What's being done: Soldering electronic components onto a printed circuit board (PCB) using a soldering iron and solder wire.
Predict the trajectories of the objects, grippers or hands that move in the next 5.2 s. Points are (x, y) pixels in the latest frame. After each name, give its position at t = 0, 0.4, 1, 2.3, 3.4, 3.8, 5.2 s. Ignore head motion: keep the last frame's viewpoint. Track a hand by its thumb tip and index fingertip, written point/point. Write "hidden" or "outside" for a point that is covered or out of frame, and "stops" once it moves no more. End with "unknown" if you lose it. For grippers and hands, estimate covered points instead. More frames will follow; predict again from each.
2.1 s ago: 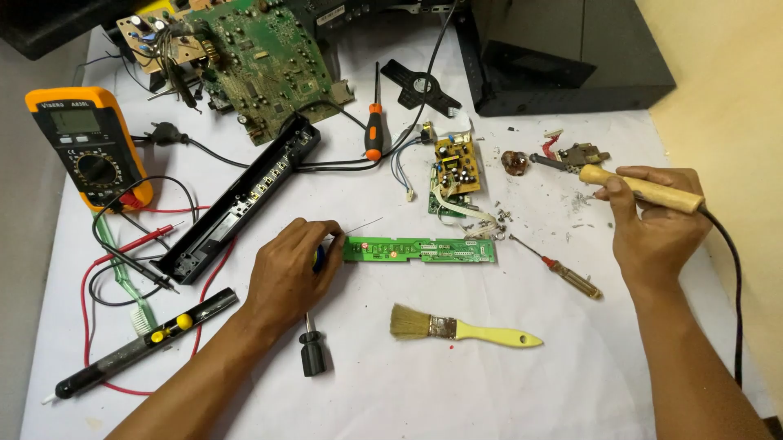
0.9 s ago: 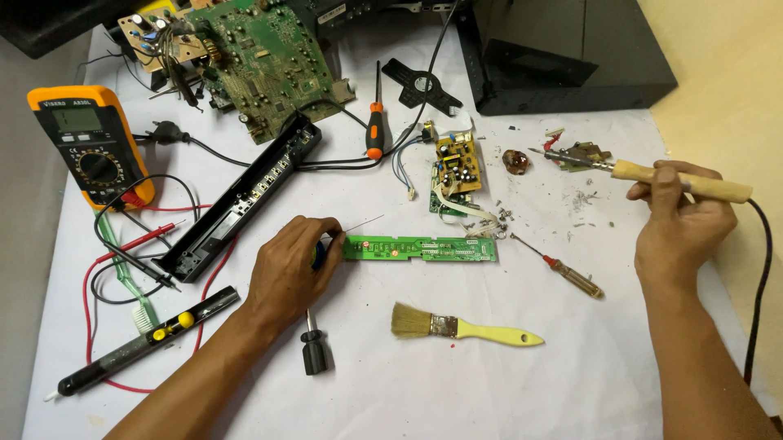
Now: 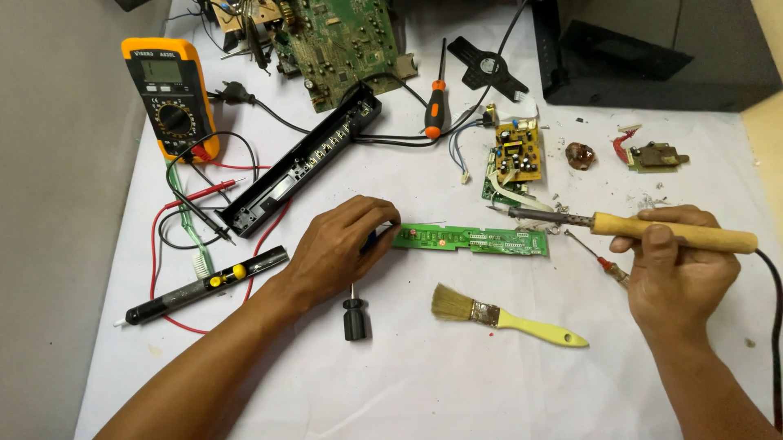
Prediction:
wooden-handled soldering iron: (621, 227) (610, 247) (576, 261) stops
solder wire spool: (369, 241) (395, 247) stops
left hand: (398, 227)/(395, 221) (422, 233)/(419, 225) stops
right hand: (658, 221)/(650, 225) (642, 244)/(635, 243) (591, 265)/(594, 255) stops

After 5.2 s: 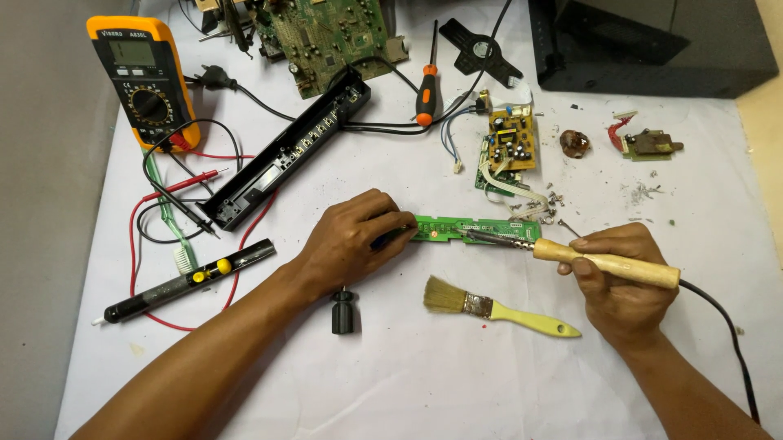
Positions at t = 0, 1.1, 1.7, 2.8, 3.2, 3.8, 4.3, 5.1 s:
wooden-handled soldering iron: (564, 253) (560, 253) (561, 255) (560, 254) (559, 254) (567, 253) (591, 243) (564, 251)
left hand: (412, 229)/(414, 220) (413, 229)/(414, 221) (414, 230)/(416, 220) (416, 230)/(417, 221) (417, 231)/(418, 221) (417, 225)/(414, 218) (403, 216)/(397, 218) (404, 218)/(409, 210)
right hand: (580, 259)/(584, 248) (575, 258)/(579, 249) (574, 257)/(580, 250) (575, 257)/(578, 248) (575, 257)/(577, 249) (583, 256)/(587, 248) (615, 242)/(611, 238) (581, 255)/(584, 248)

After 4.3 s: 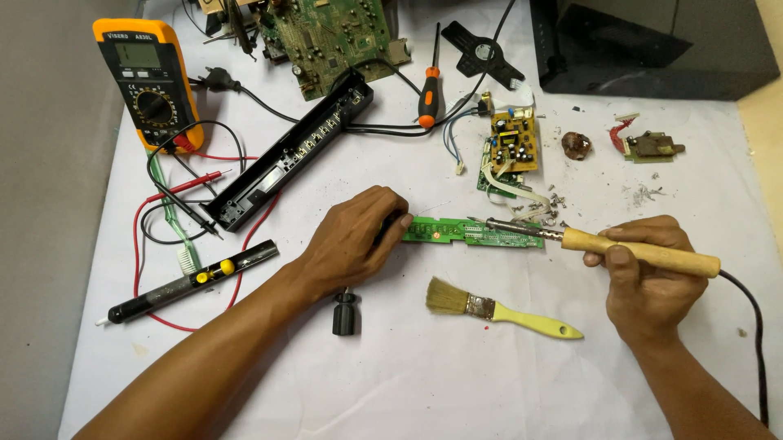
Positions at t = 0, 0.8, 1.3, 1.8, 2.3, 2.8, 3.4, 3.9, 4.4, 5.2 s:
wooden-handled soldering iron: (593, 244) (566, 253) (564, 253) (574, 244) (570, 246) (564, 247) (563, 247) (563, 247) (566, 247) (580, 244)
left hand: (406, 218)/(399, 220) (407, 220)/(412, 212) (406, 224)/(408, 221) (408, 227)/(412, 223) (407, 228)/(412, 222) (408, 228)/(414, 224) (410, 229)/(415, 224) (409, 230)/(417, 224) (409, 228)/(416, 222) (409, 224)/(412, 218)
right hand: (617, 244)/(613, 240) (583, 256)/(586, 250) (579, 256)/(583, 248) (592, 248)/(593, 240) (590, 246)/(587, 238) (582, 246)/(581, 239) (581, 247)/(580, 239) (580, 248)/(580, 239) (584, 246)/(580, 240) (601, 246)/(596, 236)

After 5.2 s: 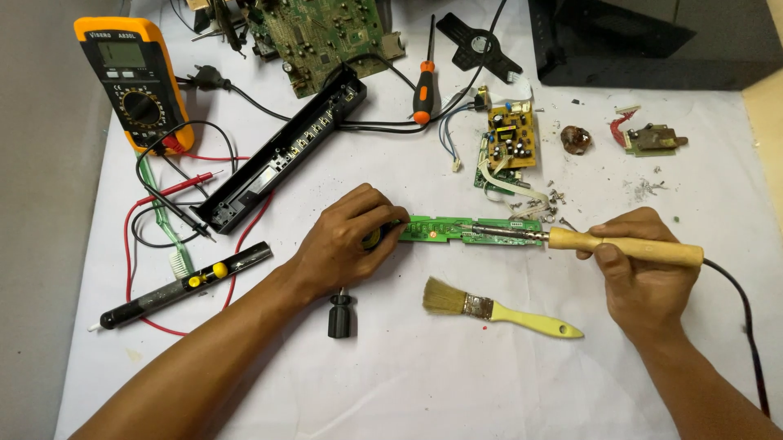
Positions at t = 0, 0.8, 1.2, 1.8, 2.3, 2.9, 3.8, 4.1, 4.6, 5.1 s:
wooden-handled soldering iron: (580, 242) (574, 241) (563, 245) (556, 244) stops
right hand: (602, 243)/(596, 233) (596, 240)/(590, 234) (581, 244)/(580, 237) (573, 245)/(572, 238) stops

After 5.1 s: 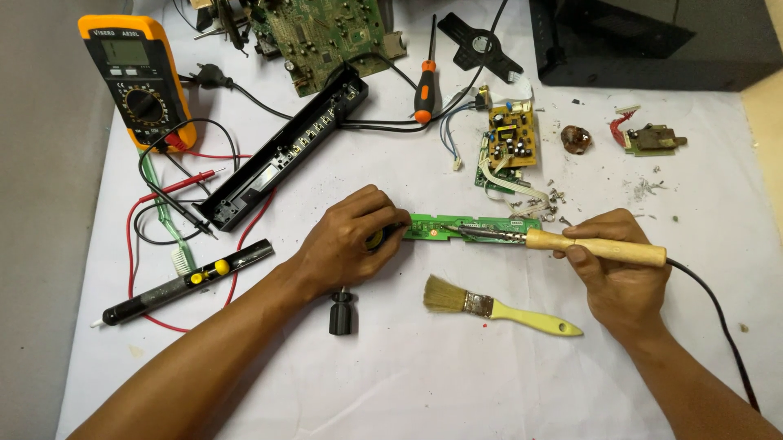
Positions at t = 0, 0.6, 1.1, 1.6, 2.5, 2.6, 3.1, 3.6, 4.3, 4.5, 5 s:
wooden-handled soldering iron: (554, 242) (556, 242) (557, 242) (554, 243) (568, 238) (573, 237) (556, 240) (550, 241) stops
right hand: (573, 245)/(571, 236) (573, 244)/(573, 235) (575, 244)/(572, 236) (571, 245)/(570, 236) (592, 241)/(588, 233) (596, 239)/(592, 231) (574, 241)/(573, 232) (567, 243)/(566, 234) stops

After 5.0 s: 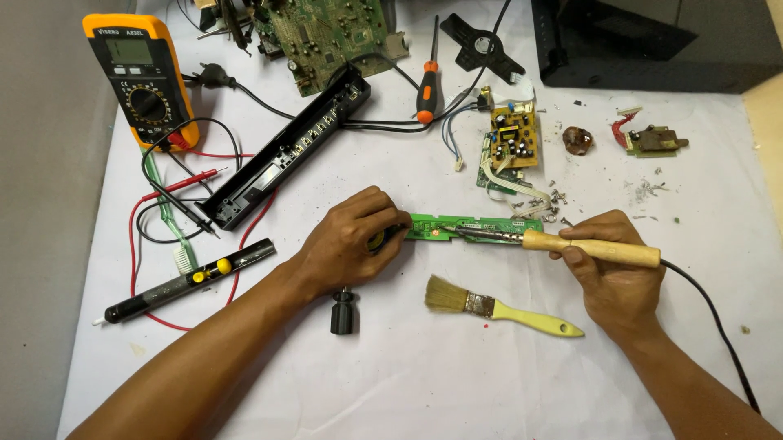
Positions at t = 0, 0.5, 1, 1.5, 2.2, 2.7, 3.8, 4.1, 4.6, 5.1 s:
wooden-handled soldering iron: (551, 243) (550, 243) (549, 243) (554, 242) (550, 243) (550, 243) (779, 184) (716, 179) (694, 182) (703, 183)
solder wire spool: (379, 238) (381, 238) (381, 238) (378, 236) (379, 235) (379, 235) (375, 226) (368, 210) (365, 208) (372, 223)
left hand: (407, 228)/(410, 223) (407, 228)/(412, 222) (407, 229)/(412, 224) (404, 226)/(411, 220) (405, 226)/(410, 219) (404, 225)/(409, 221) (397, 214)/(399, 213) (404, 215)/(407, 205) (398, 209)/(405, 202) (397, 207)/(401, 206)
right hand: (567, 245)/(567, 236) (568, 245)/(567, 236) (568, 246)/(566, 235) (571, 243)/(571, 236) (569, 245)/(566, 236) (568, 245)/(567, 234) outside (741, 173)/(743, 175) (706, 178)/(717, 180) (719, 181)/(728, 181)

